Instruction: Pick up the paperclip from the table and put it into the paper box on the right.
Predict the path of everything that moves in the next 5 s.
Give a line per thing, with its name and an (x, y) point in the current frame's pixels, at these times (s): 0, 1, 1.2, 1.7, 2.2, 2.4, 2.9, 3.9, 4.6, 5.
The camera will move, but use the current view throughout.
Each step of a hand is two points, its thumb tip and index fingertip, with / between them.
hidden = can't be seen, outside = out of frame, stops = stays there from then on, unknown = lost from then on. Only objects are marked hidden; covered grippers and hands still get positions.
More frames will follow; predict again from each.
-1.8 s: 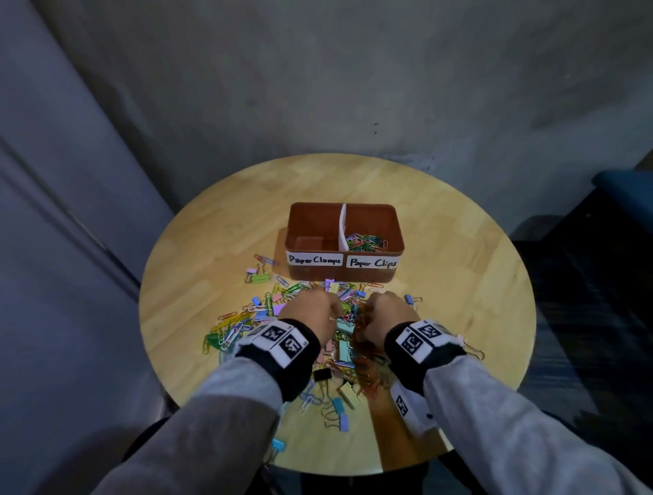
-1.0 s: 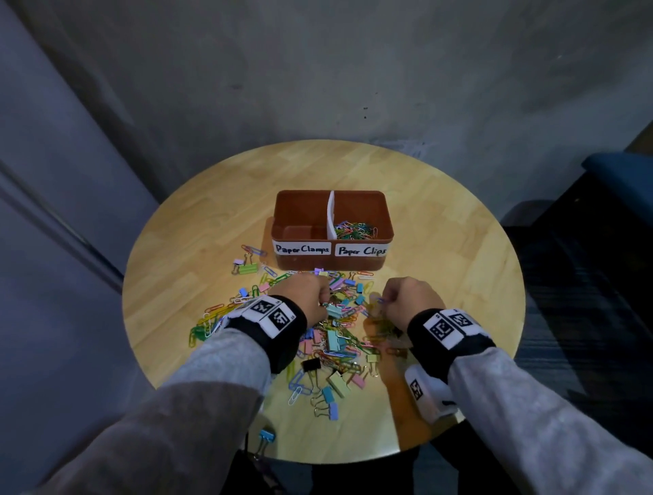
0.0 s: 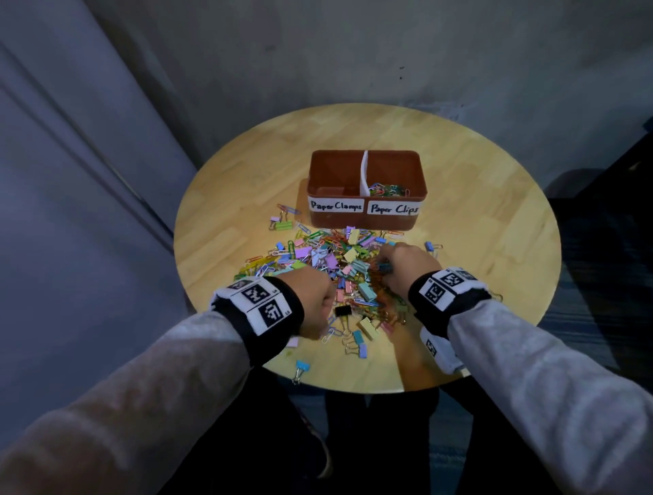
bunch of mostly pink paperclips: hidden hidden hidden hidden hidden hidden (393, 255) (422, 266) (430, 257) (432, 258)
left hand: (317, 326)/(319, 319) (338, 328)/(328, 306) (325, 302)/(330, 303) (349, 264)/(345, 261) (339, 223)/(344, 245) (326, 247)/(340, 257) (346, 268)/(348, 275) (334, 268)/(342, 274) (346, 278)/(345, 279) (333, 242)/(335, 244)
right hand: (393, 274)/(381, 262) (393, 274)/(387, 261) (395, 278)/(394, 268) (386, 279)/(384, 255) (382, 275)/(370, 254) (379, 269)/(371, 261) (406, 256)/(400, 261) (419, 242)/(418, 248) (426, 265)/(416, 245) (397, 272)/(402, 269)

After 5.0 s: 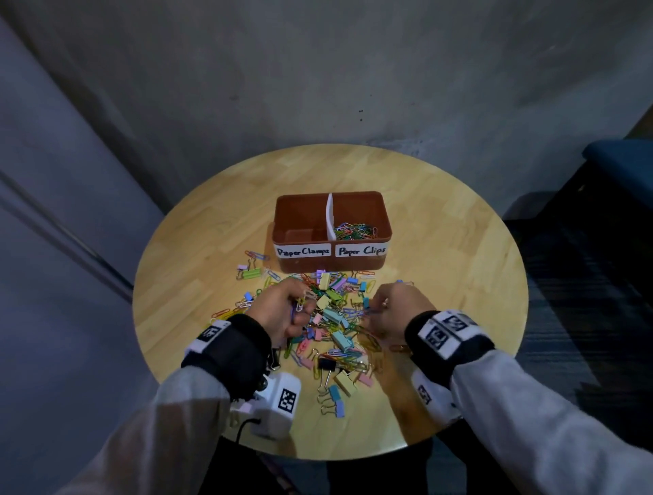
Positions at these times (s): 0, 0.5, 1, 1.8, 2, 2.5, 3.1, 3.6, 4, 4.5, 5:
bunch of yellow and blue paperclips: (300, 304) (301, 302) hidden hidden hidden hidden hidden (321, 258) (329, 195) (344, 214) hidden
bunch of mostly pink paperclips: (402, 300) (405, 302) (407, 303) (438, 318) hidden hidden hidden hidden (406, 228) (372, 229) hidden
left hand: (300, 293)/(302, 296) (311, 271)/(306, 283) (331, 319)/(335, 328) (367, 320)/(361, 325) (373, 329)/(370, 323) (365, 321)/(361, 325) (343, 268)/(338, 275) (330, 254)/(327, 255) (323, 155)/(337, 184) (335, 155)/(363, 188) (349, 233)/(352, 247)
right hand: (369, 317)/(374, 313) (377, 321)/(378, 323) (407, 291)/(404, 301) (418, 290)/(415, 300) (394, 318)/(396, 321) (397, 324)/(394, 319) (396, 322)/(388, 315) (389, 329)/(379, 326) (397, 215)/(401, 215) (380, 189)/(360, 207) (416, 248)/(415, 249)

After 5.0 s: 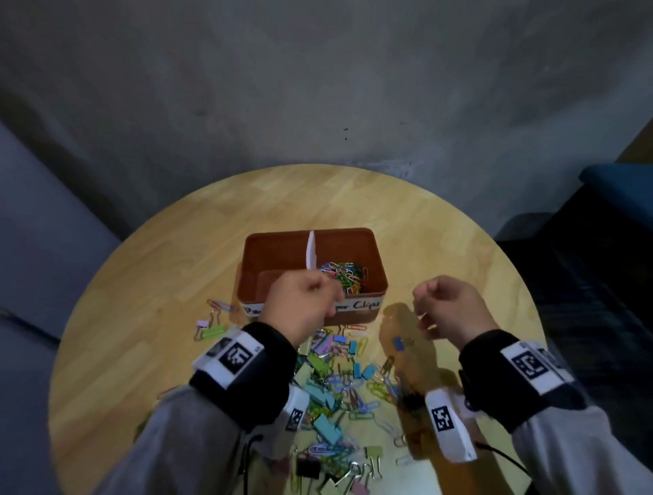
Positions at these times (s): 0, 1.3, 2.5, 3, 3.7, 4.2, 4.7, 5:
bunch of blue, yellow and orange paperclips: hidden hidden hidden hidden hidden (342, 376) (330, 384) (323, 389)
left hand: (334, 287)/(338, 307) (372, 346)/(385, 341) (369, 378)/(373, 371) (365, 368)/(369, 377) (347, 333)/(345, 353) (355, 344)/(343, 356) (346, 378)/(337, 377) (334, 368)/(340, 353)
right hand: (417, 301)/(416, 304) (424, 354)/(412, 348) (442, 399)/(429, 402) (431, 360)/(409, 355) (438, 360)/(427, 363) (382, 396)/(396, 386) (392, 393)/(391, 391) (432, 374)/(429, 365)

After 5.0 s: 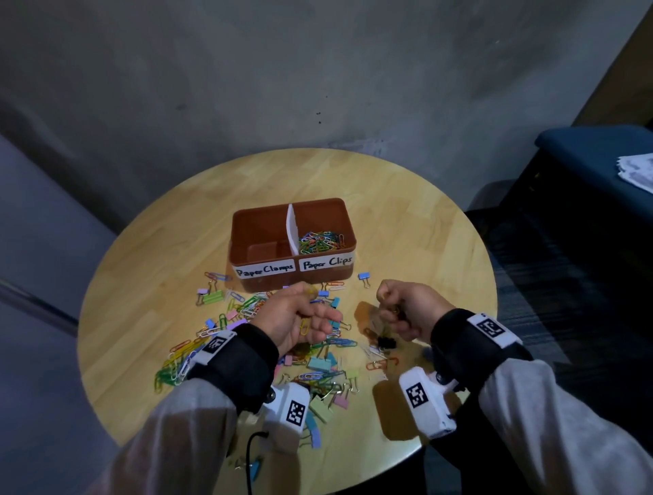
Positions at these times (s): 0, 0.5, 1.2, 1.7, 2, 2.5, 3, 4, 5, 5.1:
bunch of blue, yellow and orange paperclips: (305, 325) hidden hidden hidden hidden (336, 302) (330, 308) (320, 319) hidden hidden
bunch of mixed-color paperclips: hidden hidden hidden (429, 316) (425, 323) (418, 333) (418, 329) (418, 321) hidden hidden
left hand: (313, 309)/(317, 295) (330, 288)/(332, 304) (346, 317)/(349, 321) (375, 336)/(377, 337) (373, 331)/(371, 337) (336, 301)/(338, 307) (355, 318)/(342, 323) (332, 301)/(340, 309) (347, 308)/(337, 321) (331, 300)/(327, 314)
right hand: (393, 307)/(389, 299) (368, 298)/(382, 305) (371, 322)/(377, 321) (422, 307)/(423, 317) (425, 317)/(428, 314) (408, 322)/(397, 323) (385, 333)/(381, 329) (419, 307)/(406, 311) (379, 361)/(377, 357) (377, 362)/(374, 363)

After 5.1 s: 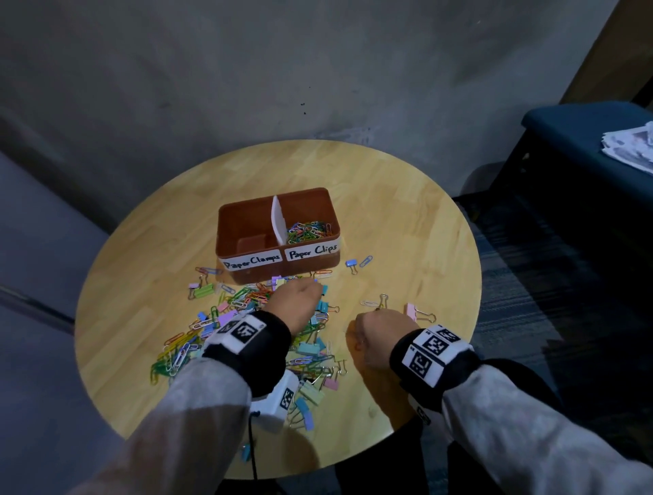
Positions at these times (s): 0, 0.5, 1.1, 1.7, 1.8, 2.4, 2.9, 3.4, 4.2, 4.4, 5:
bunch of blue, yellow and orange paperclips: hidden (320, 334) hidden hidden hidden (276, 390) (269, 356) (260, 241) hidden hidden hidden
left hand: (317, 287)/(312, 300) (326, 323)/(334, 324) (365, 335)/(352, 327) (340, 297)/(336, 313) (316, 297)/(320, 313) (282, 362)/(281, 385) (268, 314)/(274, 345) (257, 214)/(276, 222) (286, 191)/(306, 199) (297, 220)/(309, 227) (313, 271)/(316, 273)
right hand: (364, 344)/(362, 345) (401, 315)/(401, 322) (377, 344)/(378, 349) (390, 349)/(386, 348) (386, 343)/(384, 345) (364, 347)/(364, 349) (354, 335)/(351, 341) (343, 218)/(342, 206) (374, 225)/(367, 218) (377, 251)/(362, 246) (368, 264)/(374, 265)

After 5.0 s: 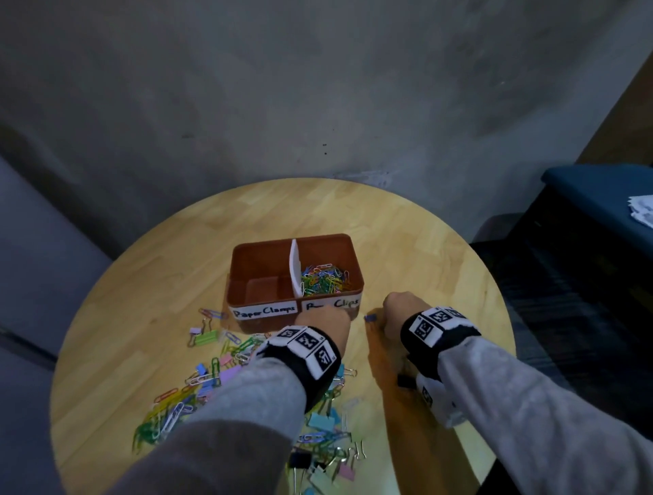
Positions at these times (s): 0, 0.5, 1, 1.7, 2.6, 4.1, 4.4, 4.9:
left hand: (329, 325)/(332, 326) (337, 324)/(338, 333) (334, 333)/(340, 336) (345, 344)/(352, 348) (354, 351)/(349, 360) (360, 345)/(351, 331) (363, 331)/(350, 339) (356, 299)/(365, 311)
right hand: (389, 321)/(395, 323) (413, 314)/(406, 324) (409, 382)/(404, 382) (422, 398)/(402, 395) (420, 404)/(427, 410) (402, 358)/(398, 357) (395, 370)/(393, 360) (384, 317)/(386, 321)

